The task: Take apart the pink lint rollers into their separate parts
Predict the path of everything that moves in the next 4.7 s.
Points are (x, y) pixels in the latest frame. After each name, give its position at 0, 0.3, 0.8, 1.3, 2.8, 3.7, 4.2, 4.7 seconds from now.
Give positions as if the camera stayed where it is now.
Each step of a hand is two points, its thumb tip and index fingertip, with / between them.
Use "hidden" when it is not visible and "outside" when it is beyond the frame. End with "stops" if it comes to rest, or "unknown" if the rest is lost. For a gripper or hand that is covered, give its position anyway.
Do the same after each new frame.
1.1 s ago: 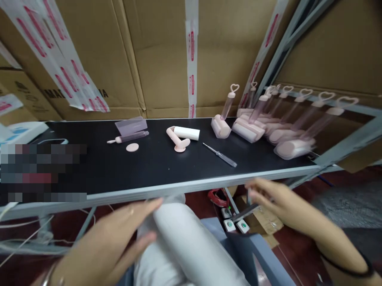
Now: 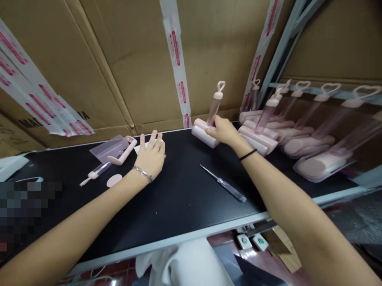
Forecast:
clear-handled screwdriver: (226, 185) (226, 185) (226, 185) (226, 185) (226, 185) (226, 185) (226, 185) (208, 158)
white adhesive roll: (143, 149) (137, 142) stops
translucent purple cover: (204, 135) (174, 144) (157, 147) (128, 162) stops
white adhesive roll: (204, 136) (176, 146) (194, 124) (192, 169) (169, 158) (161, 170) (170, 154) (159, 148)
pink roller frame: (206, 127) (185, 136) (203, 121) (176, 160) (163, 169) (152, 163) (151, 174) (151, 175)
translucent handle with heart loop: (216, 103) (211, 115) (227, 112) (159, 147) hidden hidden (113, 176) (120, 171)
round pink end cap: hidden hidden hidden hidden hidden hidden (174, 142) (165, 138)
left hand: (168, 156)/(169, 145) (181, 142)/(169, 131) (158, 154)/(158, 142) (184, 183)/(172, 146) (150, 146)/(157, 140) (151, 162)/(163, 157) (169, 164)/(165, 140) (164, 158)/(157, 132)
right hand: (206, 131)/(208, 125) (185, 138)/(188, 136) (199, 120)/(207, 120) (174, 160)/(171, 152) (150, 162)/(156, 144) (157, 185)/(150, 172) (158, 164)/(164, 144) (202, 157)/(203, 155)

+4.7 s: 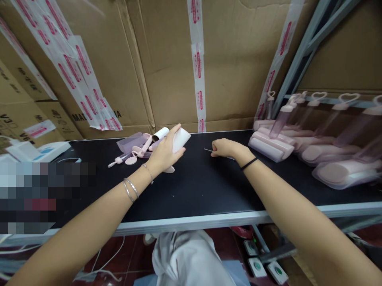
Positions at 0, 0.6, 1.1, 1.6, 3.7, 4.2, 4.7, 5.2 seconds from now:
clear-handled screwdriver: (222, 154) (209, 140) (215, 140) (202, 150) hidden (198, 151) (202, 151) (210, 153)
white adhesive roll: (178, 141) (180, 142) (183, 145) hidden (198, 153) (182, 159) stops
pink roller frame: (169, 163) (167, 165) hidden hidden (170, 158) (173, 141) (178, 144) (181, 151)
translucent handle with heart loop: (146, 154) (145, 154) (146, 154) hidden (150, 154) (154, 149) (159, 148) (157, 151)
round pink end cap: (185, 132) (186, 134) (190, 135) hidden hidden hidden hidden (200, 144)
right hand: (216, 156)/(216, 153) (193, 138)/(189, 139) (198, 137)/(197, 141) (189, 148)/(182, 148) (206, 147)/(202, 147) (186, 146)/(186, 148) (187, 149)/(186, 152) (189, 155)/(189, 157)

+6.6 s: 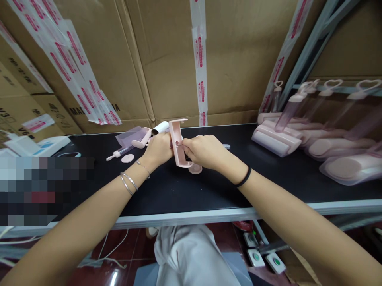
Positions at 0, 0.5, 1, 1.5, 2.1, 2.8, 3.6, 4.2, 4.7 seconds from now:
clear-handled screwdriver: (209, 146) (216, 147) (219, 147) (220, 148) (224, 141) (225, 142) (226, 143) (236, 147) (225, 145)
white adhesive roll: (183, 143) (183, 143) (183, 143) (183, 143) (183, 143) (183, 143) (183, 143) (175, 134) (167, 134)
pink roller frame: (178, 144) (179, 151) (182, 152) (182, 151) (188, 143) (222, 153) (188, 164) (152, 151) (147, 151)
translucent handle with heart loop: (159, 145) (159, 148) (160, 149) (160, 149) (154, 142) (133, 152) stops
round pink end cap: (196, 168) (196, 168) (196, 168) (196, 168) (196, 168) hidden hidden (182, 147) hidden
translucent purple cover: (275, 140) (275, 140) (275, 140) (275, 140) (275, 140) (267, 139) (197, 138) (203, 136) (199, 140)
pink roller frame with heart-loop handle: (280, 129) (280, 129) (280, 129) (280, 129) (280, 129) (274, 125) (204, 130) (213, 128) (206, 128)
white adhesive roll: (273, 141) (273, 141) (273, 141) (273, 141) (273, 141) (266, 140) (197, 138) (203, 136) (198, 140)
left hand: (176, 144)/(175, 143) (176, 149)/(176, 147) (177, 150)/(176, 146) (178, 149)/(176, 145) (173, 139)/(170, 130) (212, 178)/(221, 173) (213, 173)/(220, 160) (172, 145)/(178, 145) (195, 158)/(196, 131)
right hand: (186, 147)/(186, 148) (190, 154)/(189, 156) (191, 155)/(190, 156) (192, 153)/(191, 157) (199, 141)/(198, 143) (274, 115)/(298, 100) (200, 122)/(210, 125) (218, 118)/(223, 125) (209, 114)/(216, 120)

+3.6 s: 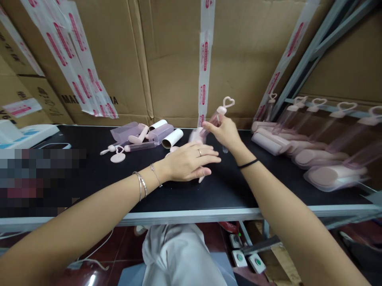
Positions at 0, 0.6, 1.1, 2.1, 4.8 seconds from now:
clear-handled screwdriver: (224, 146) (233, 150) (223, 148) hidden hidden
white adhesive roll: (173, 138) (175, 133) (148, 134) stops
pink roller frame: (188, 163) (151, 148) (123, 156) stops
translucent purple cover: (197, 138) (202, 138) (199, 141) (142, 147) (142, 147)
pink roller frame with heart-loop handle: (205, 132) (213, 131) (208, 129) hidden (197, 146)
white adhesive roll: (197, 138) (202, 138) (199, 140) hidden (210, 157)
left hand: (212, 173)/(219, 161) (171, 144)/(177, 144) (194, 158)/(197, 131) (189, 153)/(192, 143) (197, 161)/(200, 140)
right hand: (202, 123)/(210, 128) (217, 122)/(221, 129) (211, 117)/(217, 123) unknown

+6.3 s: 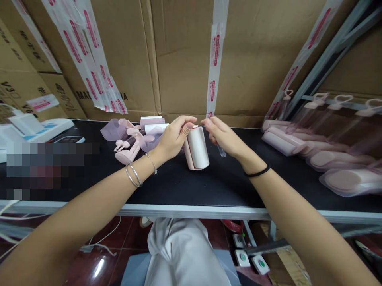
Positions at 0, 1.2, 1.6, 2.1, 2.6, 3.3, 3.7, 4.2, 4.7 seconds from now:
clear-handled screwdriver: (220, 149) hidden hidden hidden (212, 150) (216, 154) (221, 135) (221, 135) (225, 136)
pink roller frame with heart-loop handle: (188, 147) (186, 139) (189, 140) (192, 142) (182, 137) (179, 138) (175, 137) stops
white adhesive roll: (198, 148) (195, 150) (196, 146) (200, 145) (206, 137) (196, 142) (191, 139) (191, 140) (191, 142)
left hand: (193, 123)/(195, 122) (197, 133)/(189, 132) (199, 140)/(190, 138) (200, 142)/(192, 136) (194, 132)/(191, 121) (200, 149)/(196, 118) (196, 146)/(194, 118) (196, 146)/(193, 119) (196, 148)/(195, 122)
right hand: (203, 120)/(201, 128) (184, 157)/(188, 147) (189, 159)/(191, 150) (194, 158)/(190, 149) (198, 145)/(198, 135) (192, 134)/(195, 129) (206, 126)/(206, 132) (205, 128)/(202, 132) (206, 130)/(204, 134)

